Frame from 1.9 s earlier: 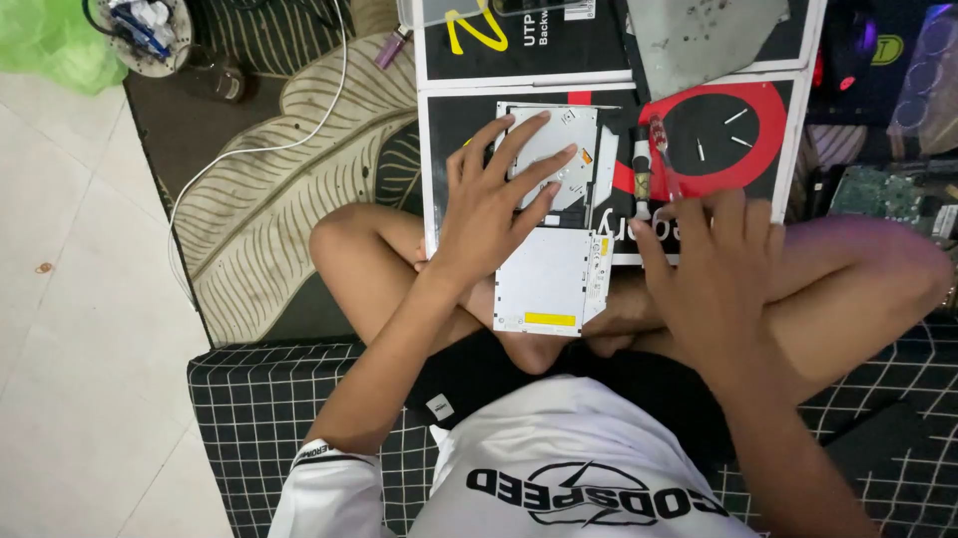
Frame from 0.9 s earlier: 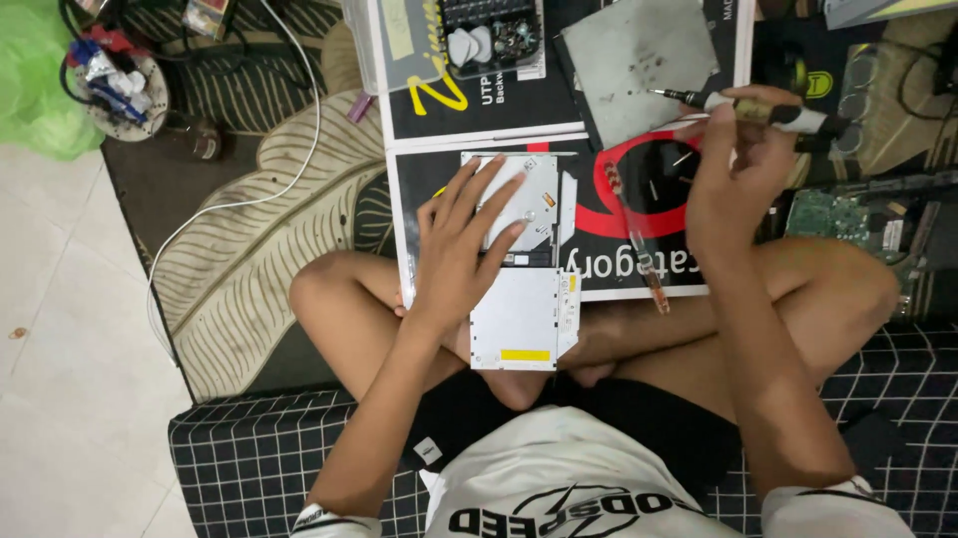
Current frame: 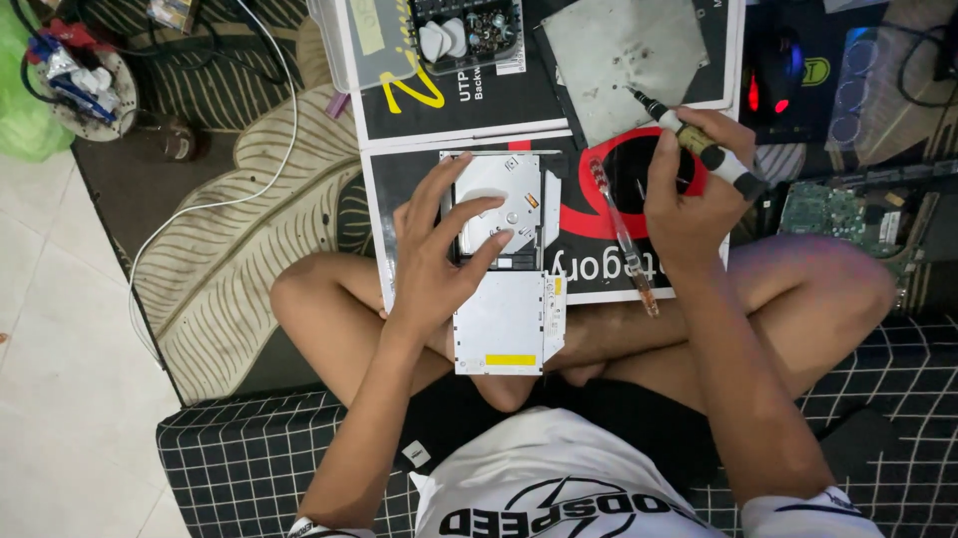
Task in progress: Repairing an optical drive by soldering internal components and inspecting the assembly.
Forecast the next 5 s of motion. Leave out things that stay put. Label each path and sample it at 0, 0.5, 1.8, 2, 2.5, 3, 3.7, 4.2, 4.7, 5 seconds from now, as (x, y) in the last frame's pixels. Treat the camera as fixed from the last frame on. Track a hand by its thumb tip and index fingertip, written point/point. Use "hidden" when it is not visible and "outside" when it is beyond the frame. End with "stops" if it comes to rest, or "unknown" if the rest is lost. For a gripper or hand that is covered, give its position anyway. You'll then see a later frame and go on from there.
black and white precision screwdriver with yellowish tape: (699, 143) (690, 140) (674, 124) (677, 124) (706, 176) (611, 209) (598, 219) (587, 232) (594, 222) (617, 212)
left hand: (513, 231)/(506, 202) (512, 230)/(506, 203) (512, 240)/(504, 211) (513, 241)/(506, 211) (503, 240)/(495, 212) (520, 245)/(509, 228) (515, 245)/(513, 244) (515, 246)/(509, 245) (515, 251)/(513, 250) (527, 260)/(514, 226)
right hand: (672, 129)/(683, 117) (664, 126)/(678, 110) (651, 127)/(665, 98) (653, 126)/(668, 99) (674, 165)/(691, 143) (586, 215)/(693, 184) (577, 227)/(647, 190) (564, 237)/(627, 209) (570, 234)/(655, 198) (580, 222)/(706, 206)

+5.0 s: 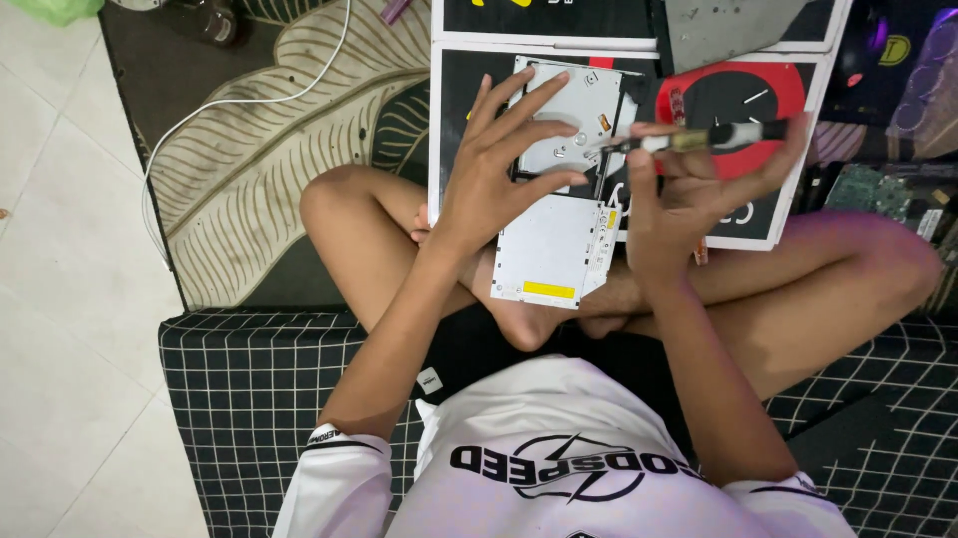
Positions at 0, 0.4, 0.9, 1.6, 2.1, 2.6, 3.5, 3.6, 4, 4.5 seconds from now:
black and white precision screwdriver with yellowish tape: (692, 139) (677, 134) (670, 130) (681, 124) (682, 122) (684, 119) (682, 116) (683, 115) (702, 123) (677, 143)
left hand: (585, 183)/(579, 144) (584, 172)/(588, 137) (583, 172)/(588, 138) (585, 170)/(584, 140) (584, 171)/(585, 139) (585, 171)/(585, 141) (584, 172)/(602, 127) (584, 170)/(598, 127) (589, 174)/(578, 118) (580, 175)/(579, 170)
right hand: (641, 154)/(793, 136) (649, 140)/(753, 127) (640, 143)/(739, 124) (651, 138)/(766, 120) (649, 132)/(767, 111) (653, 131)/(775, 113) (648, 125)/(773, 105) (650, 129)/(776, 106) (667, 121)/(805, 119) (639, 154)/(768, 127)

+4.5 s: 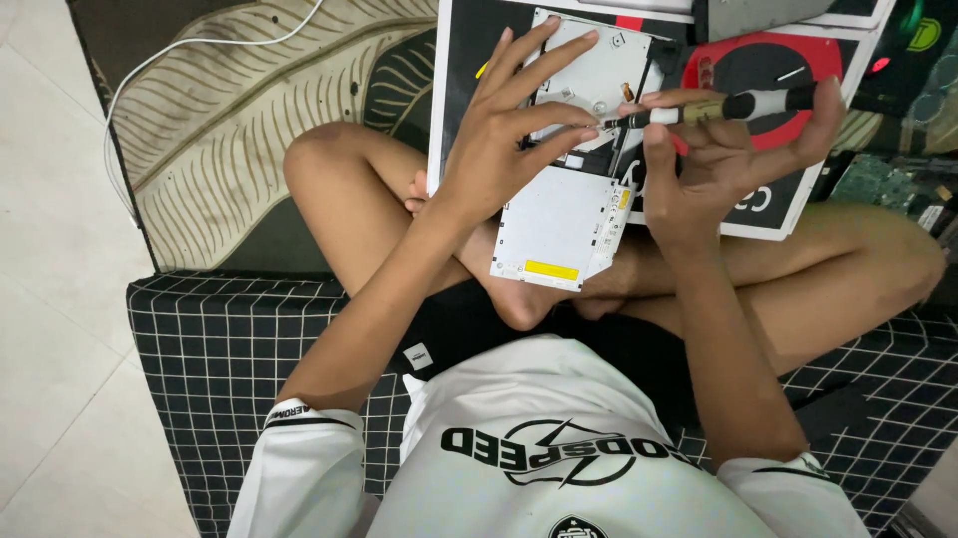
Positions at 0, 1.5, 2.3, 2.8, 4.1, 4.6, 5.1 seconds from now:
black and white precision screwdriver with yellowish tape: (707, 111) (703, 105) (690, 111) (712, 90) (670, 0) outside outside
left hand: (595, 142)/(595, 137) (595, 141)/(594, 135) (590, 141)/(593, 136) (604, 151)/(607, 69) (601, 132)/(599, 67) (599, 130)/(597, 66) (594, 125)/(590, 65)
right hand: (660, 123)/(815, 96) (657, 115)/(817, 90) (648, 124)/(796, 98) (677, 103)/(831, 89) (643, 20)/outside (711, 4)/outside (703, 14)/outside

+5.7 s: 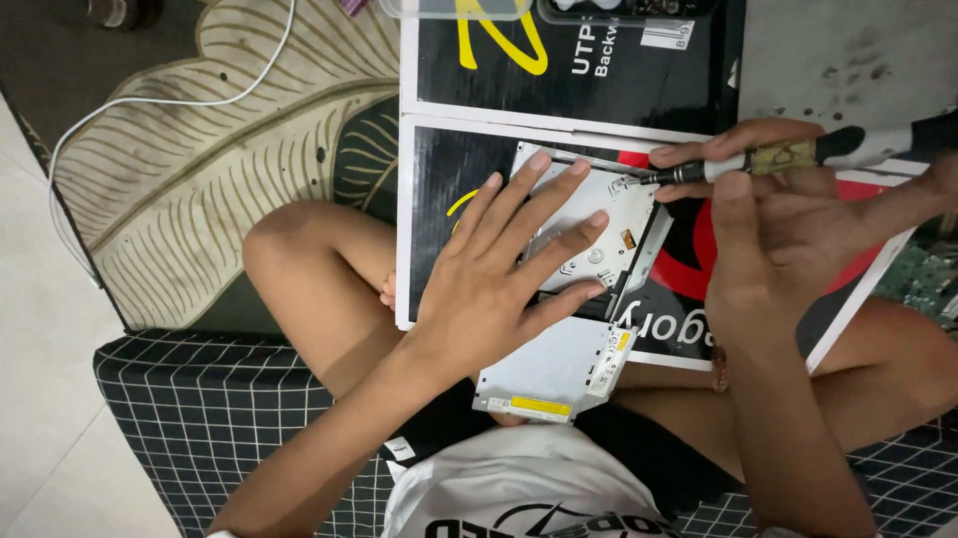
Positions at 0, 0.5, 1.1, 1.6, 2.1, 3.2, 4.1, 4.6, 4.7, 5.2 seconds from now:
black and white precision screwdriver with yellowish tape: (786, 157) (778, 158) (764, 178) (741, 260) (739, 281) (662, 362) (714, 201) (704, 210) (704, 204) (711, 192)
left hand: (602, 286)/(603, 211) (600, 287)/(599, 214) (597, 286)/(596, 215) (586, 294)/(588, 257) (584, 289)/(587, 276) (577, 292)/(586, 284) (596, 297)/(606, 224) stops
right hand: (727, 165)/(930, 138) (715, 171)/(701, 231) (704, 179)/(818, 144) (688, 247)/(845, 221) (682, 274)/(889, 272) (620, 316)/(727, 397) (681, 194)/(843, 219) (675, 197)/(819, 228) (678, 195)/(820, 221) (686, 187)/(822, 203)

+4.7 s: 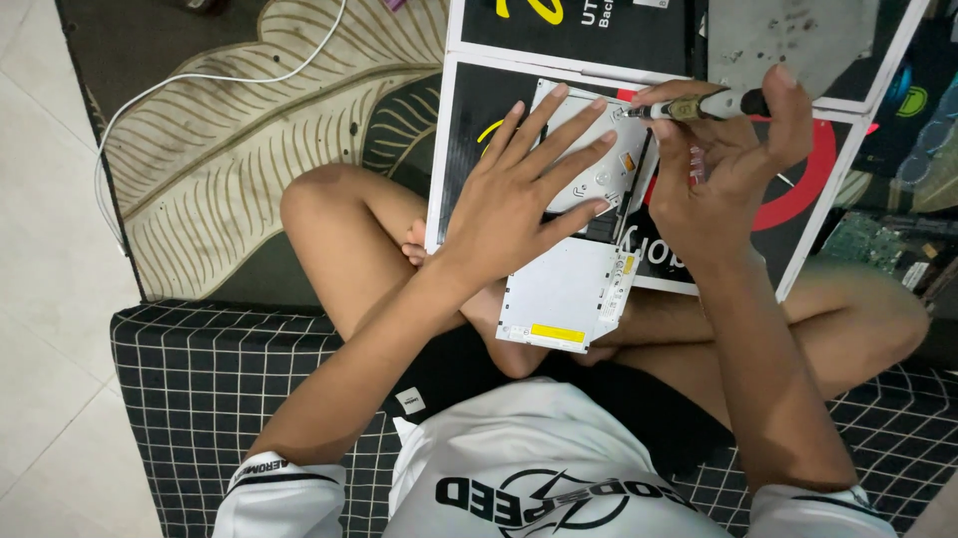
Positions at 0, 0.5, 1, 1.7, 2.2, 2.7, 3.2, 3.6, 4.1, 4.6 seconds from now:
black and white precision screwdriver with yellowish tape: (690, 108) (694, 108) (749, 108) (755, 108) (751, 101) (748, 98) (745, 102) (742, 106) (727, 110) (730, 115)
right hand: (667, 117)/(778, 87) (672, 118)/(778, 89) (689, 111)/(874, 95) (709, 100)/(876, 95) (712, 95)/(868, 85) (708, 91)/(865, 87) (703, 98)/(862, 96) (705, 95)/(861, 114) (694, 101)/(841, 116) (702, 102)/(849, 118)

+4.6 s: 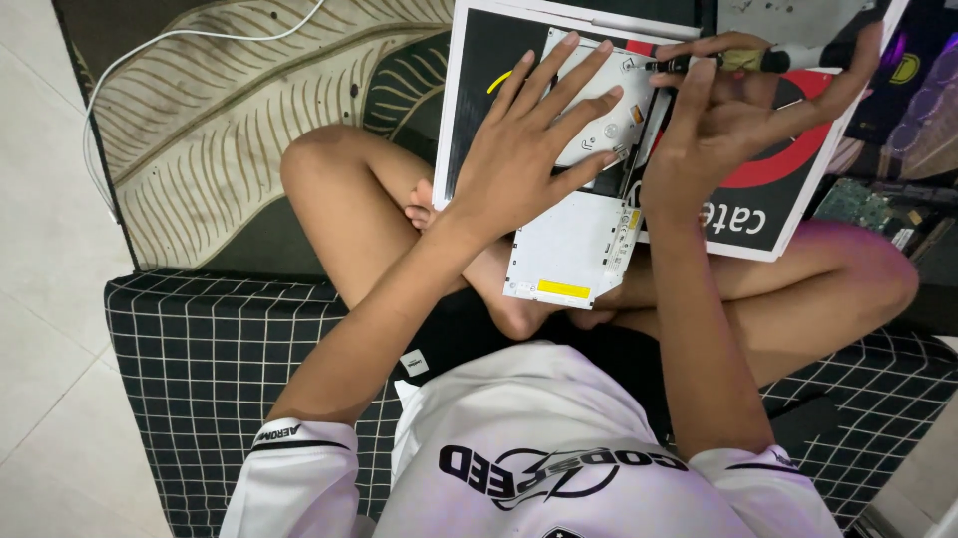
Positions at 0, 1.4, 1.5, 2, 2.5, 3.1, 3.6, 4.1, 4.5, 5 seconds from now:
black and white precision screwdriver with yellowish tape: (741, 60) (690, 27) (685, 23) (678, 25) (671, 35) (686, 30) (675, 26) (672, 25) (693, 19) (658, 30)
right hand: (711, 52)/(860, 52) (645, 52)/outside (664, 66)/outside (636, 50)/outside (624, 58)/outside (626, 44)/outside (656, 51)/outside (626, 48)/outside (655, 50)/outside (624, 49)/outside

